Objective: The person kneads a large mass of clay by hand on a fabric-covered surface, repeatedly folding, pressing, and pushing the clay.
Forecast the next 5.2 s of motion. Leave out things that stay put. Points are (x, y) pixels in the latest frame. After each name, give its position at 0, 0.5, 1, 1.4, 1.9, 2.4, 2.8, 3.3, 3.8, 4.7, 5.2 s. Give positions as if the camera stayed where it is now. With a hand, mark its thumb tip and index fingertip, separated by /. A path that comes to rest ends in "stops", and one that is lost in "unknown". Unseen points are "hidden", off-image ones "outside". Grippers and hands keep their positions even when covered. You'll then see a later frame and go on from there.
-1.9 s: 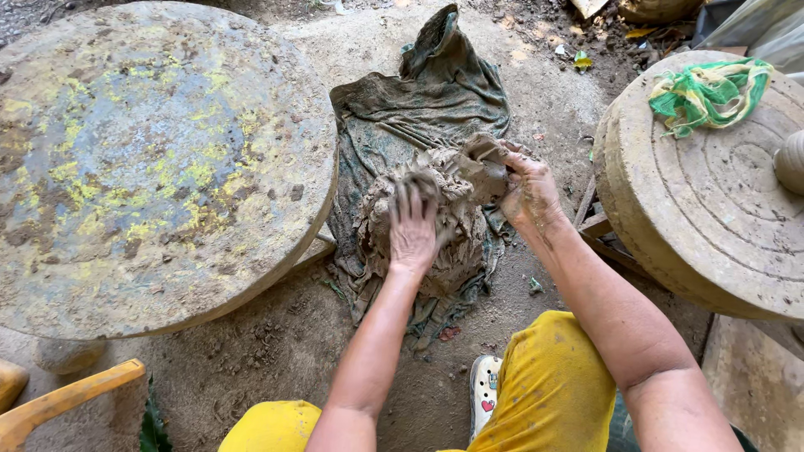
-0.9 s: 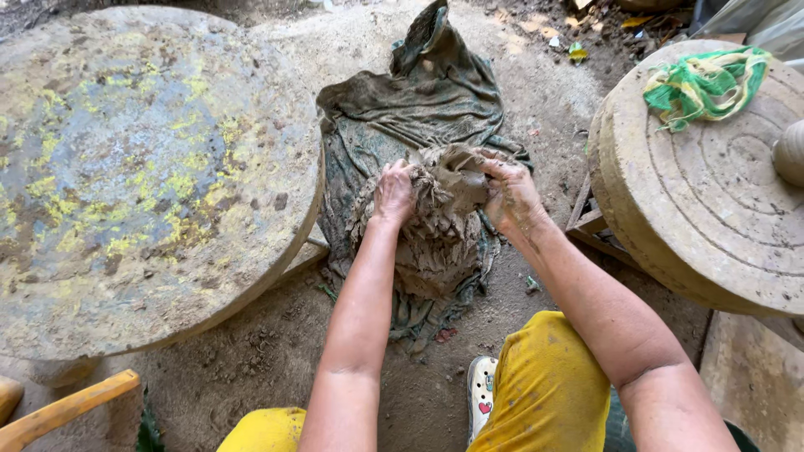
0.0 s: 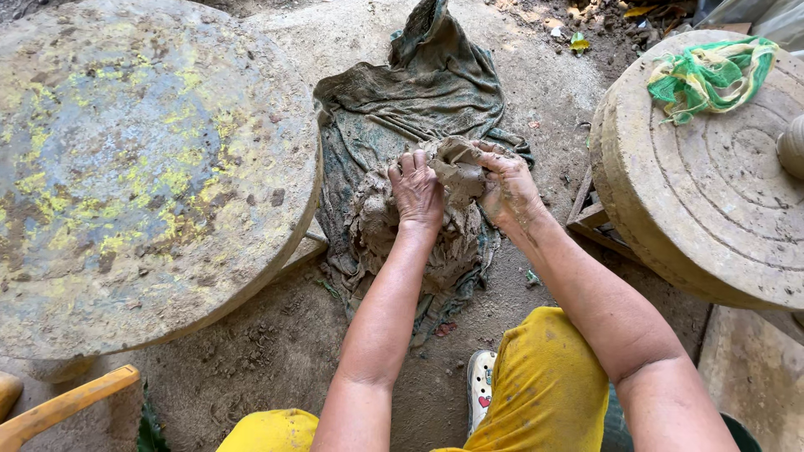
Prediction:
large mass of clay: (421, 226) (420, 236) (425, 256) stops
hand-sized lump of clay: (461, 167) (444, 172) (423, 217) (430, 212) (428, 221) (432, 207) (421, 214) (422, 218) (425, 203) stops
left hand: (425, 185)/(424, 179) (403, 232)/(403, 214) (410, 220)/(405, 197) (439, 231)/(426, 205) (415, 216)/(410, 194) (433, 227)/(420, 189) (403, 223)/(385, 199) (432, 226)/(427, 198) (419, 220)/(411, 188) (434, 225)/(394, 171) (425, 220)/(428, 206)
right hand: (485, 155)/(475, 145) (467, 161)/(460, 151) (429, 221)/(418, 194) (436, 205)/(427, 193) (424, 212)/(422, 193) (441, 206)/(432, 194) (419, 235)/(418, 186) (435, 212)/(425, 190) (432, 216)/(432, 184) (448, 216)/(445, 177) (440, 210)/(430, 193)

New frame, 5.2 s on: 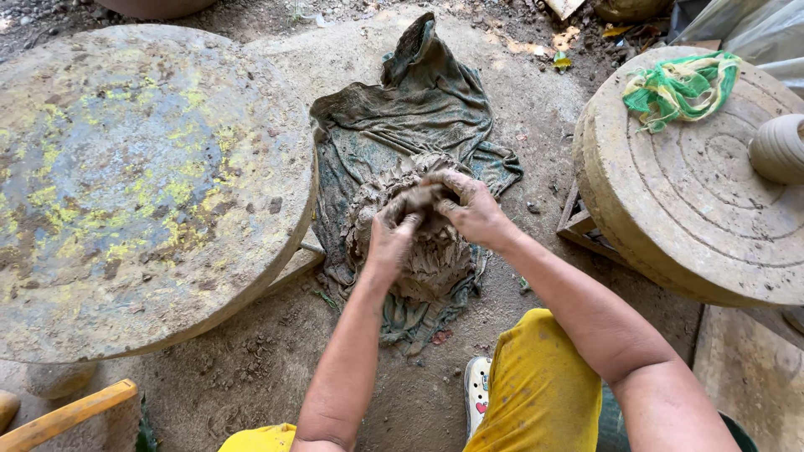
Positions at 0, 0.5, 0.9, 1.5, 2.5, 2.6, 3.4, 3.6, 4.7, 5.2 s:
large mass of clay: (418, 239) (418, 239) (418, 239) (418, 239) (418, 239) (418, 239) (418, 239) (474, 187) (414, 212) (414, 211)
hand-sized lump of clay: (421, 203) (413, 202) (427, 199) (422, 199) (622, 87) (441, 165) hidden hidden hidden hidden
left hand: (420, 215)/(422, 203) (416, 218)/(388, 193) (404, 232)/(367, 208) (420, 216)/(404, 194) (383, 226)/(356, 206) (388, 229)/(356, 210) (422, 187)/(380, 160) (443, 198)/(431, 167) (344, 200)/(346, 194) (362, 204)/(355, 192)
right hand: (432, 203)/(422, 187) (424, 211)/(419, 179) (433, 191)/(426, 171) (437, 208)/(430, 174) (461, 153)/(475, 126) (429, 207)/(429, 184) (479, 189)/(493, 155) (523, 252)/(519, 232) (470, 229)/(472, 218) (479, 234)/(480, 215)

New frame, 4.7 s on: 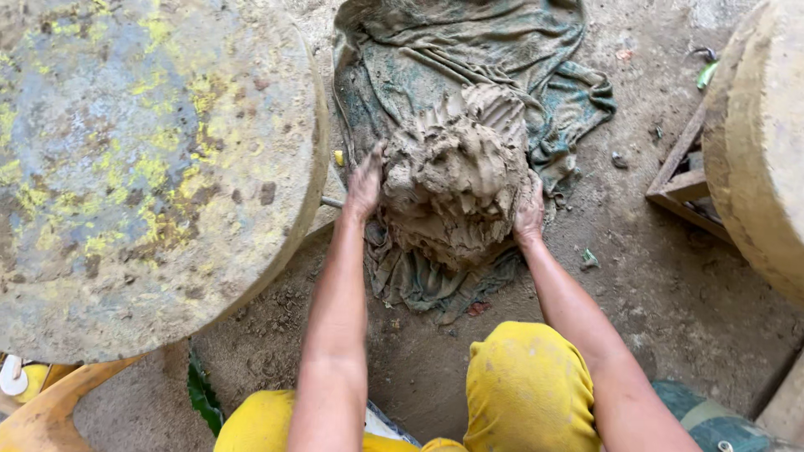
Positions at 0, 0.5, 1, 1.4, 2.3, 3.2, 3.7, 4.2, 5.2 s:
large mass of clay: (455, 178) (469, 176) (477, 182) (470, 180) (465, 177) (461, 187) (453, 179) (449, 168) (454, 174)
left hand: (373, 148)/(377, 133) (396, 145)/(390, 126) (396, 157)/(387, 135) (386, 175)/(383, 167) (535, 213)/(486, 145) (408, 141)/(389, 132) (355, 219)/(370, 223) (514, 227)/(461, 158) (440, 164)/(413, 112)
right hand: (524, 184)/(529, 169) (534, 187)/(540, 164) (544, 182)/(548, 169) (537, 183)/(546, 170) (531, 184)/(535, 169) (527, 190)/(530, 175) (520, 182)/(528, 164) (512, 185)/(522, 168) (478, 146)/(467, 115)

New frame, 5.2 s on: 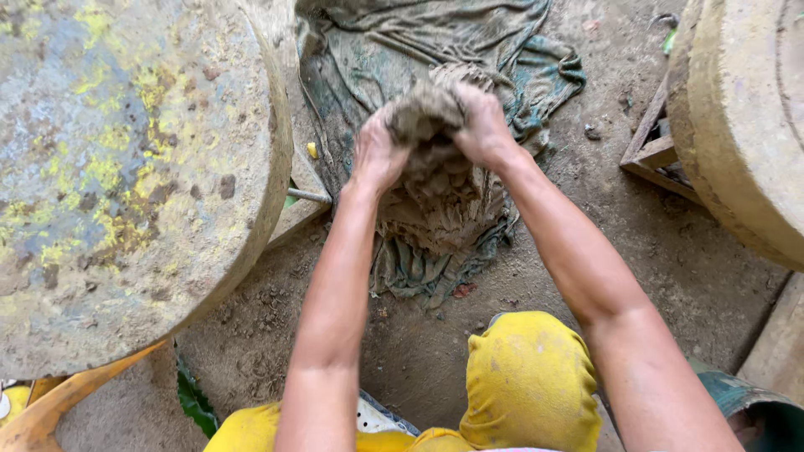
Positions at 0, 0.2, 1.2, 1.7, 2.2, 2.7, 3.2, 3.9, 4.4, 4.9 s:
left hand: (417, 153)/(385, 100) (426, 204)/(387, 137) (411, 178)/(397, 121) (423, 213)/(389, 135) (387, 134)/(398, 104) (402, 215)/(400, 141) (378, 145)/(386, 96) (396, 205)/(411, 155) (389, 164)/(394, 132) (387, 200)/(401, 150)
right hand: (454, 131)/(440, 100) (439, 183)/(449, 115) (448, 167)/(438, 102) (450, 208)/(444, 143) (450, 124)/(440, 99) (440, 222)/(457, 152) (457, 125)/(444, 109) (444, 202)/(433, 151) (445, 163)/(434, 122) (417, 202)/(414, 161)

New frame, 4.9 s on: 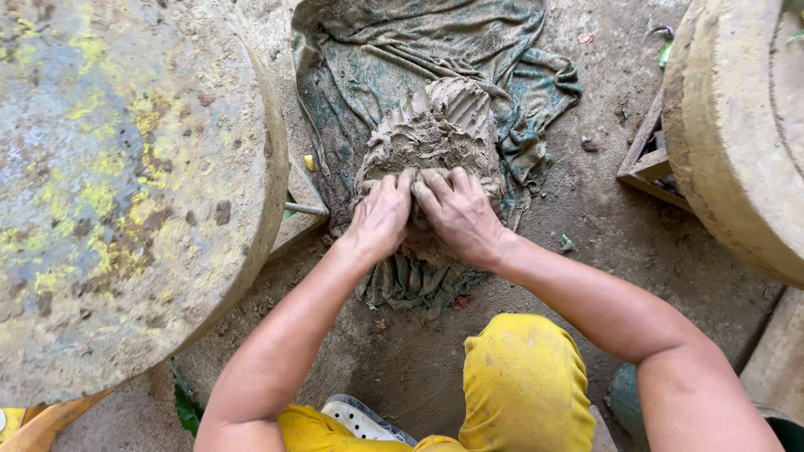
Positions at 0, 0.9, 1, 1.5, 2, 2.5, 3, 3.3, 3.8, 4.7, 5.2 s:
left hand: (392, 218)/(404, 168) (417, 186)/(366, 166) (401, 177)/(362, 158) (394, 180)/(359, 160) (424, 200)/(367, 170) (375, 185)/(350, 162) (394, 183)/(349, 155) (398, 192)/(349, 170) (380, 182)/(345, 144) (388, 180)/(357, 151) (393, 176)/(356, 146)
right hand: (422, 221)/(419, 181) (425, 164)/(420, 131) (425, 172)/(428, 127) (427, 181)/(456, 131) (455, 174)/(470, 123) (465, 168)/(465, 130) (449, 224)/(477, 142) (464, 161)/(465, 133) (508, 152)/(538, 113) (495, 139)/(491, 149) (608, 149)/(646, 108)

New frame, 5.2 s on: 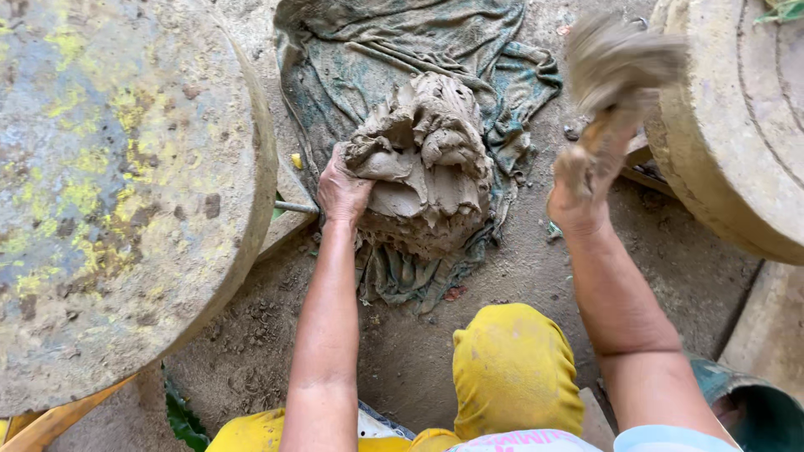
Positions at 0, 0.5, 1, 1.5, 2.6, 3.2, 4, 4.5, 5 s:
large mass of clay: (420, 167) (425, 167) (459, 156) (443, 152) (436, 173) stops
green plastic bucket: (739, 404) (739, 404) (739, 404) (708, 397) (613, 270) (600, 272) stops
left hand: (383, 174)/(346, 144) (378, 166)/(353, 147) (381, 153)/(366, 124) (358, 155)/(346, 125) (381, 168)/(321, 145) (418, 198)/(387, 143) (454, 69)/(464, 48) (472, 107)/(474, 90) (495, 200)/(509, 188)
right hand: (588, 140)/(623, 100) (480, 179)/(499, 157) (591, 296)/(581, 268) (739, 446)/(735, 434) (646, 288)/(655, 272) (569, 247)/(561, 243) (515, 77)/(520, 68) (567, 250)/(557, 250) (522, 208)/(513, 204)

